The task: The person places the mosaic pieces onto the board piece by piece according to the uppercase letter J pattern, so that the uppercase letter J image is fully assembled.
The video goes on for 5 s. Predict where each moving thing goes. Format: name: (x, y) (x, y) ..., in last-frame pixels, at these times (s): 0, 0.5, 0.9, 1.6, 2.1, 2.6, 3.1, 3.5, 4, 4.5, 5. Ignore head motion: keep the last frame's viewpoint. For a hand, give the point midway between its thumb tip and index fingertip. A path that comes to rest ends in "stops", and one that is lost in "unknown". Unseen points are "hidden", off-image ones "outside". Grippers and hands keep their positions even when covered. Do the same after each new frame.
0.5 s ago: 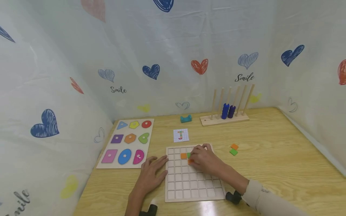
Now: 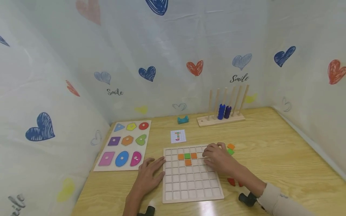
green square tile: (231, 152) (231, 152) (231, 152) (230, 152) (230, 153) (224, 155) (217, 158) (212, 160) (208, 162) (202, 165) (198, 166)
right hand: (203, 161) (219, 156) (227, 155) (231, 154) (231, 155) (225, 158) (217, 162) (213, 164) (209, 165) (202, 169) (197, 170)

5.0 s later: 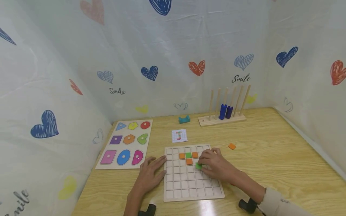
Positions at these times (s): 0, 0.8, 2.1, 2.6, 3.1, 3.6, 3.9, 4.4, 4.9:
green square tile: (199, 166) (192, 168) stops
right hand: (198, 169) (191, 170) (197, 166) (208, 161) (219, 157) (226, 153) (229, 150) (231, 147) (232, 150)

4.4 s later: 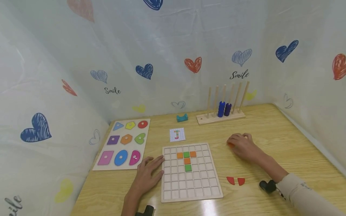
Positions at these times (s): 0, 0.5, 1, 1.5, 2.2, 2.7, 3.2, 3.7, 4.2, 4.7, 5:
orange square tile: (230, 145) (230, 146) (228, 148) (223, 153) (216, 158) (212, 161) (207, 165) (201, 168) (196, 171) (191, 175) (189, 176)
right hand: (230, 146) (230, 148) (227, 151) (222, 157) (215, 161) (211, 165) (205, 168) (200, 170) (194, 174) (189, 178) (187, 180)

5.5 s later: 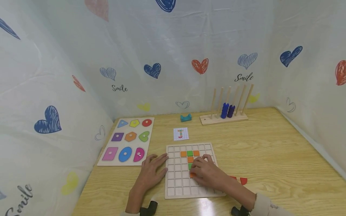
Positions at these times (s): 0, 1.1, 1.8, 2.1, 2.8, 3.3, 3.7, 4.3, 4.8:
red quarter-circle tile: (244, 181) (244, 181) (244, 181) (244, 181) (244, 181) (245, 181) (244, 180) (237, 178) (228, 177)
right hand: (191, 178) (203, 177) (219, 180) (224, 180) (239, 184) (242, 185) (242, 185) (235, 182) (227, 180)

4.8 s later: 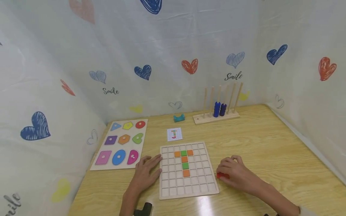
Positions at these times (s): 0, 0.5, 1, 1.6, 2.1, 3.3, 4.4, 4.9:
red quarter-circle tile: (220, 175) (215, 176) (210, 176) (205, 177) (203, 177) (193, 180) (186, 181) (186, 181)
right hand: (218, 178) (213, 179) (210, 179) (204, 180) (201, 181) (191, 182) (184, 185) (184, 185)

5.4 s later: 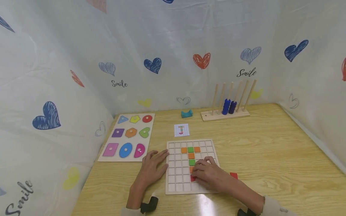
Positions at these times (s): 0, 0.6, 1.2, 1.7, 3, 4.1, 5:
red quarter-circle tile: (234, 175) (234, 175) (234, 175) (234, 175) (234, 175) (230, 174) (223, 172)
right hand: (193, 180) (203, 180) (211, 180) (217, 179) (230, 178) (230, 178) (222, 176)

